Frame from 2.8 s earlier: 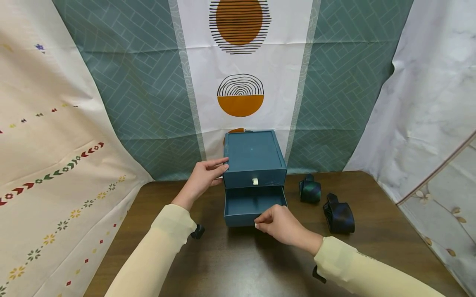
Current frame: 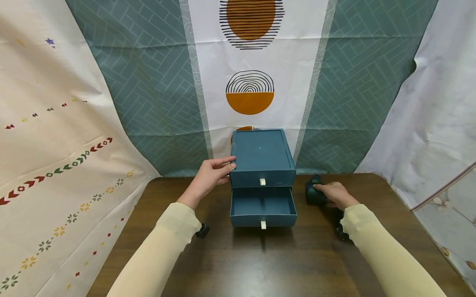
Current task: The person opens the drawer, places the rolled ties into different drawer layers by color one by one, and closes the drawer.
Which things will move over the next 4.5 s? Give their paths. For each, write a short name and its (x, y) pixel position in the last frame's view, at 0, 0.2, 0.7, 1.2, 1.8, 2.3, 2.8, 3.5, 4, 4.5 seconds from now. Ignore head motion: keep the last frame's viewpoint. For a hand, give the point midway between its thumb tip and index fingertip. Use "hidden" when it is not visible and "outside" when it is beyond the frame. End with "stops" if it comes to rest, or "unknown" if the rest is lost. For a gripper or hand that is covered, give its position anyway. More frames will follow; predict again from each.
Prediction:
rolled green plaid tie: (315, 193) (314, 194) (310, 194) (307, 195) (307, 196) (309, 195) (315, 179) (312, 158) (296, 156) (264, 177)
right hand: (317, 188) (315, 188) (311, 189) (309, 186) (306, 187) (310, 184) (321, 169) (319, 148) (302, 148) (263, 171)

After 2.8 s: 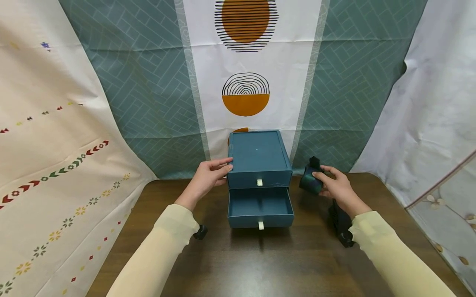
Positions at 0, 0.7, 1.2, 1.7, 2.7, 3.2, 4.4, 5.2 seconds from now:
rolled green plaid tie: (311, 179) (307, 157) (292, 155) (260, 176) (250, 199) (250, 201) (255, 202) (257, 203)
right hand: (316, 169) (315, 148) (297, 148) (260, 171) (242, 198) (247, 199) (258, 194) (259, 192)

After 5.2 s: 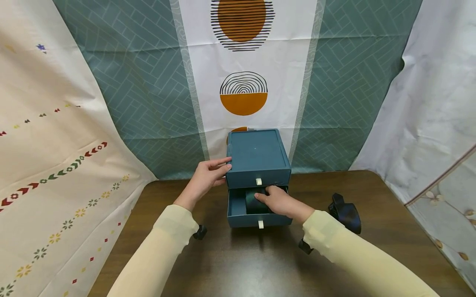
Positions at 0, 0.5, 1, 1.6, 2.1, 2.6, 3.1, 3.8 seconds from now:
right hand: (258, 191) (260, 192) (261, 197) (269, 193) (262, 212) (259, 226) stops

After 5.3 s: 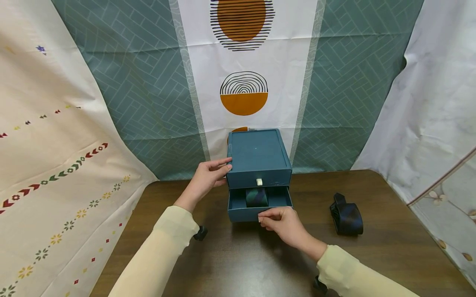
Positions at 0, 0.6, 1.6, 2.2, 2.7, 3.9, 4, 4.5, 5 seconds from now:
teal drawer with white pull tab: (258, 213) (258, 211) (258, 207) (258, 206) (258, 205) (257, 201) (257, 201) (258, 197) (258, 196)
right hand: (257, 219) (257, 216) (257, 213) (257, 211) (257, 209) (257, 205) (257, 204) (256, 200) (255, 198)

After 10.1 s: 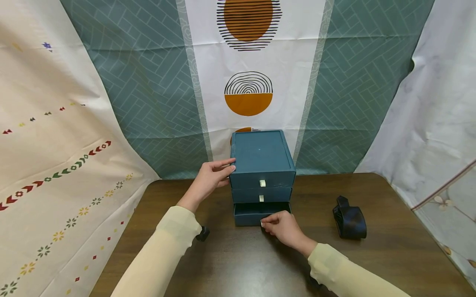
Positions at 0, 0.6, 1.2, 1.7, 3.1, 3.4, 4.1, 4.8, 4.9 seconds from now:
teal drawer with white pull tab: (261, 218) (263, 226) (263, 233) stops
right hand: (260, 225) (261, 233) (261, 240) (263, 241) (361, 211) (358, 215) (352, 215) (345, 217) (344, 216)

